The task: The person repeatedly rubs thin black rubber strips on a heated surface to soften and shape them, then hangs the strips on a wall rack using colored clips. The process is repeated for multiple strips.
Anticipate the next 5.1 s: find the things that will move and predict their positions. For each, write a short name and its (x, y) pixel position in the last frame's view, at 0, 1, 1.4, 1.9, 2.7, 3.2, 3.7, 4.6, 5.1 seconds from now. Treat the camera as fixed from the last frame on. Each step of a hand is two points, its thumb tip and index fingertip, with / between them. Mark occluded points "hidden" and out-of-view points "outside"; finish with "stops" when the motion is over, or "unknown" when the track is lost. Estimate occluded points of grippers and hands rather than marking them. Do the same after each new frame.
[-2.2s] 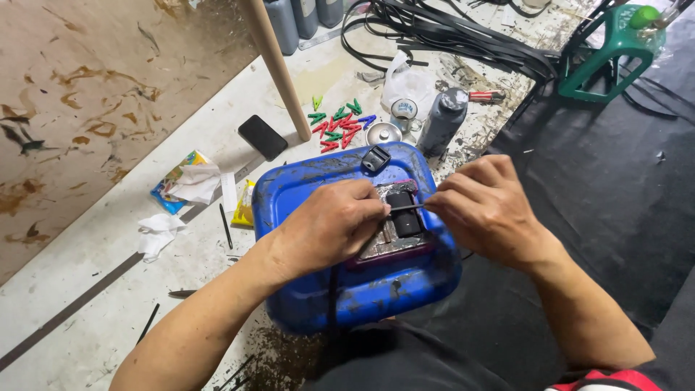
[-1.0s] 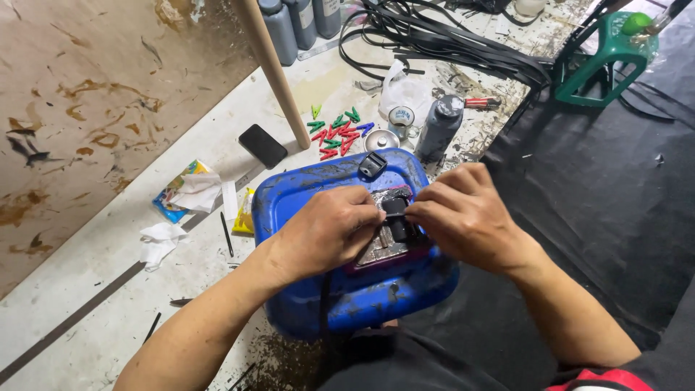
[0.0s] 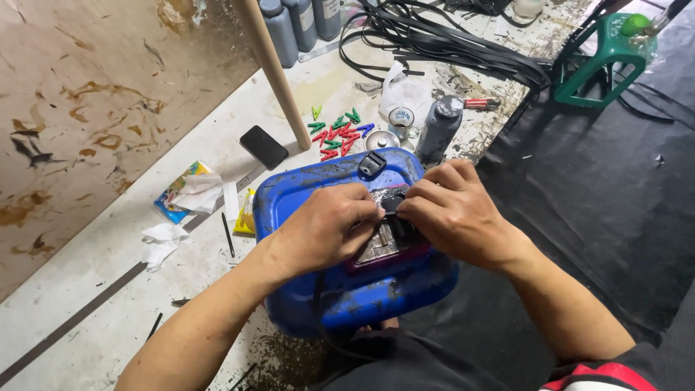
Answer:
long black rubber strip: (391, 214) (403, 212) (394, 214) (394, 217) (391, 217) (407, 213) (433, 209) (471, 211) (465, 260)
left hand: (375, 225)/(376, 227) (375, 225)/(376, 228) (375, 224)/(377, 228) (376, 225)/(377, 227) (375, 227)/(375, 230) (377, 224)/(380, 233) (398, 213)/(401, 220) (433, 215)/(438, 192) (435, 275)/(415, 278)
right hand: (402, 206)/(409, 213) (421, 206)/(429, 210) (405, 207)/(413, 213) (407, 209)/(412, 215) (403, 211)/(410, 215) (426, 200)/(434, 212) (456, 203)/(457, 209) (493, 210)/(495, 217) (477, 258)/(494, 267)

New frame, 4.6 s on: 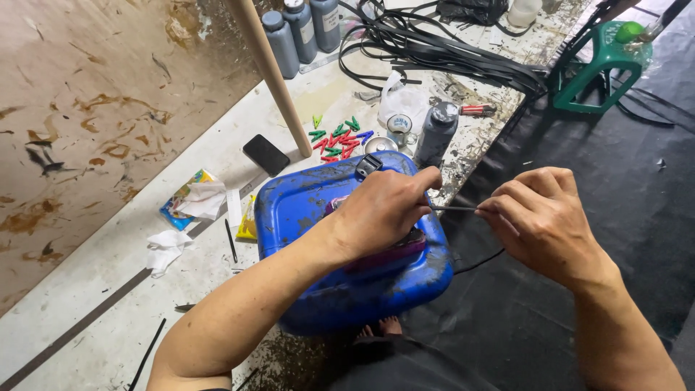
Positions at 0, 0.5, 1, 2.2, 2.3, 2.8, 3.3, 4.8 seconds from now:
long black rubber strip: (462, 209) (453, 253) (407, 346) outside outside outside outside outside
left hand: (426, 213)/(429, 190) (423, 266)/(405, 270) (381, 342)/(387, 362) outside outside outside outside unknown
right hand: (483, 206)/(485, 214) (466, 251)/(482, 260) (422, 351)/(439, 348) (368, 280)/(336, 270) (368, 277)/(335, 268) (369, 271)/(335, 256) (329, 383)/(348, 379) outside

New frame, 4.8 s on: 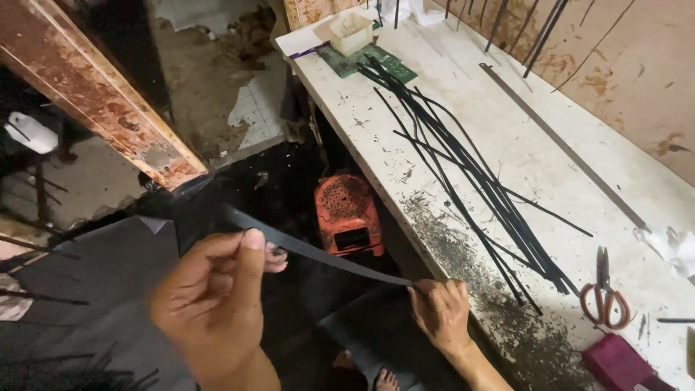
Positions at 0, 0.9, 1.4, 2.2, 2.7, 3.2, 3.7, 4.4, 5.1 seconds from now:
long black rubber strip: (353, 267) (297, 151) (308, 74) outside outside outside outside outside hidden
left hand: (253, 236)/(249, 239) (176, 176)/(183, 190) (211, 140)/(219, 158) (271, 47)/(278, 58) outside outside outside unknown
right hand: (412, 286)/(420, 286) (346, 136)/(344, 141) (309, 49)/(315, 62) outside outside outside outside outside unknown

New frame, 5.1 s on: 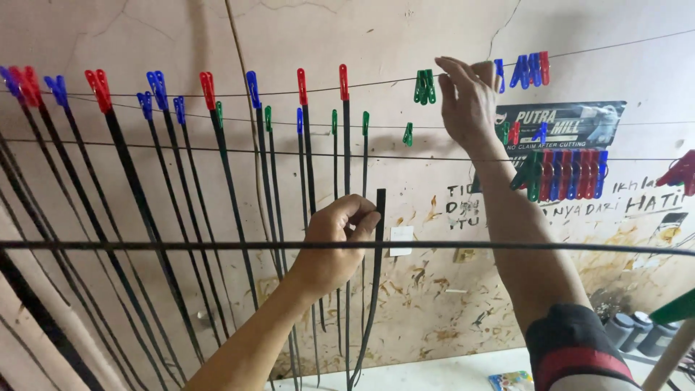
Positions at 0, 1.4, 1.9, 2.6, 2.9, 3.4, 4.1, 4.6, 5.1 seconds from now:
long black rubber strip: (375, 293) (374, 240) (373, 231) (380, 225) (377, 223) (377, 220) (378, 231) (366, 381) (366, 381)
green plastic clip: (420, 87) (392, 74) (387, 74) (393, 77) (393, 80) (390, 82) (386, 82) (392, 83) (392, 83)
left hand: (379, 219)/(377, 228) (384, 137)/(387, 141) (378, 125)/(381, 130) (384, 112)/(385, 117) (382, 111)/(383, 117) (382, 111)/(384, 115) (397, 174)/(396, 163) (395, 265)/(400, 244) (408, 378)/(406, 355)
right hand: (441, 74)/(437, 60) (380, 89)/(380, 63) (382, 52)/(378, 56) (391, 54)/(385, 59) (390, 56)/(383, 61) (387, 59)/(381, 62) (387, 58)/(378, 59) (406, 97)/(406, 73) (435, 259)/(425, 251)

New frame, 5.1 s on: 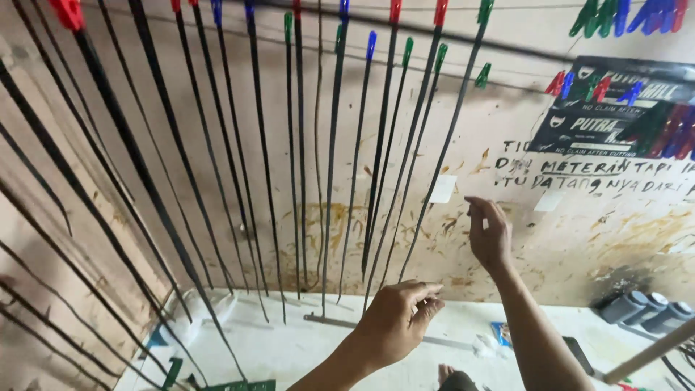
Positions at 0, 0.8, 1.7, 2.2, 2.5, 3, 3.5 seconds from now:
left hand: (442, 304)/(441, 286) outside/(381, 373) outside outside outside outside outside
right hand: (475, 207)/(467, 198) outside outside outside outside outside outside

